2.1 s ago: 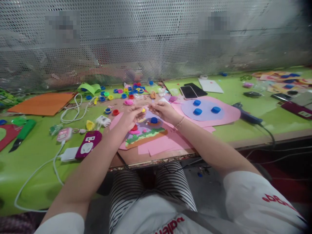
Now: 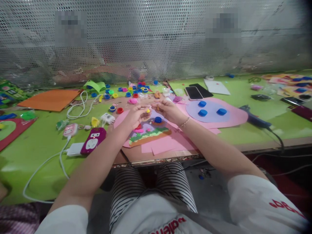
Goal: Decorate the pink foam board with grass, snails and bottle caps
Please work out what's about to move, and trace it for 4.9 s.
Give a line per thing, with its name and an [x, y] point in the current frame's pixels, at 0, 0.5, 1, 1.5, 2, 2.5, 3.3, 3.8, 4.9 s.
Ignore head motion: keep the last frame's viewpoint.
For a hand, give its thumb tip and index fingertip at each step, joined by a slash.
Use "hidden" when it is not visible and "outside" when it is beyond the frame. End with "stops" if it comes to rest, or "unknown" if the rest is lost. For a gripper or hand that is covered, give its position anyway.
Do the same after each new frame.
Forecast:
left hand: [148, 109]/[149, 107] [155, 114]/[154, 110] [156, 114]/[156, 113] [156, 114]/[156, 113] [157, 115]/[156, 113] [156, 114]/[156, 113] [156, 113]/[155, 113] [156, 110]/[156, 109] [151, 111]/[150, 109]
right hand: [156, 104]/[156, 102] [156, 109]/[157, 108] [156, 107]/[155, 106] [158, 104]/[157, 107] [157, 106]/[158, 108] [155, 107]/[156, 110] [168, 93]/[168, 96] [157, 106]/[157, 108] [159, 101]/[161, 104]

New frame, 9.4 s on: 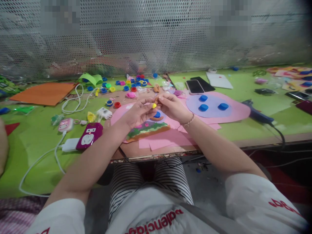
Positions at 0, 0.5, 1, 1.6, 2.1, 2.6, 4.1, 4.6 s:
left hand: [154, 104]/[154, 101] [156, 106]/[152, 102] [157, 107]/[152, 102] [152, 105]/[147, 101] stops
right hand: [159, 99]/[156, 102] [156, 105]/[156, 102] [157, 104]/[154, 101] [154, 103]/[153, 100] [152, 104]/[153, 102] [153, 104]/[151, 103] stops

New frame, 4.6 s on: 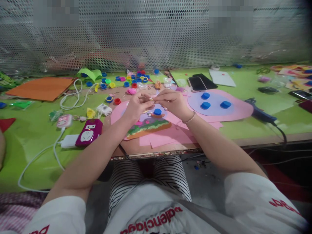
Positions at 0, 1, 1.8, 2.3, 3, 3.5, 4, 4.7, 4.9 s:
right hand: [155, 101]/[151, 100] [156, 100]/[156, 101] [155, 102]/[155, 100] [155, 102]/[155, 102] [154, 100]/[155, 97] [155, 99]/[155, 99] [157, 99]/[155, 97] [160, 95]/[156, 96] [158, 99]/[157, 97]

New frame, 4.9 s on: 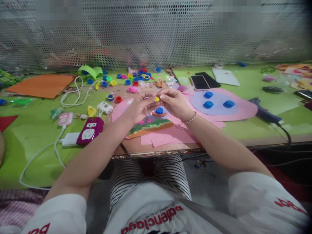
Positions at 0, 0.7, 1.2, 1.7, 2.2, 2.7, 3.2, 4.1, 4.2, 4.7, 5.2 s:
small yellow craft piece: [157, 99] [157, 99] [156, 100] [157, 99] [153, 97] [152, 98] [153, 97] [150, 96] [150, 96] [150, 96] [153, 97]
thin white strip: hidden hidden hidden [159, 94] [167, 90] hidden hidden hidden hidden hidden hidden
thin white strip: hidden hidden hidden hidden hidden [162, 104] [159, 98] stops
right hand: [161, 97]/[159, 96] [159, 96]/[160, 96] [158, 96]/[158, 97] [158, 97]/[158, 97] [171, 91]/[168, 91] [164, 104]/[165, 104] [161, 99]/[159, 97] [157, 95]/[160, 96] [158, 95]/[160, 96] [158, 95]/[157, 94] [157, 94]/[158, 97]

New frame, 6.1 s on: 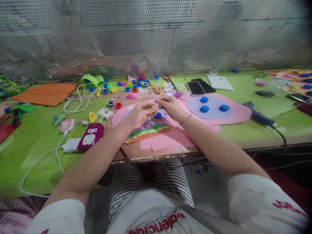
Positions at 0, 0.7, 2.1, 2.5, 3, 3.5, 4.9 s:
small yellow craft piece: [153, 107] [154, 108] [152, 103] [152, 103] [149, 101] stops
left hand: [157, 109]/[156, 107] [156, 110]/[155, 106] [153, 102]/[152, 101] [154, 102]/[152, 102] [150, 100]/[148, 101] [150, 101]/[148, 102] [150, 103]/[146, 103]
right hand: [155, 100]/[159, 104] [157, 101]/[158, 100] [156, 102]/[154, 103] [153, 104]/[153, 105] [160, 94]/[163, 96] [166, 101]/[163, 102] [166, 97]/[166, 101]

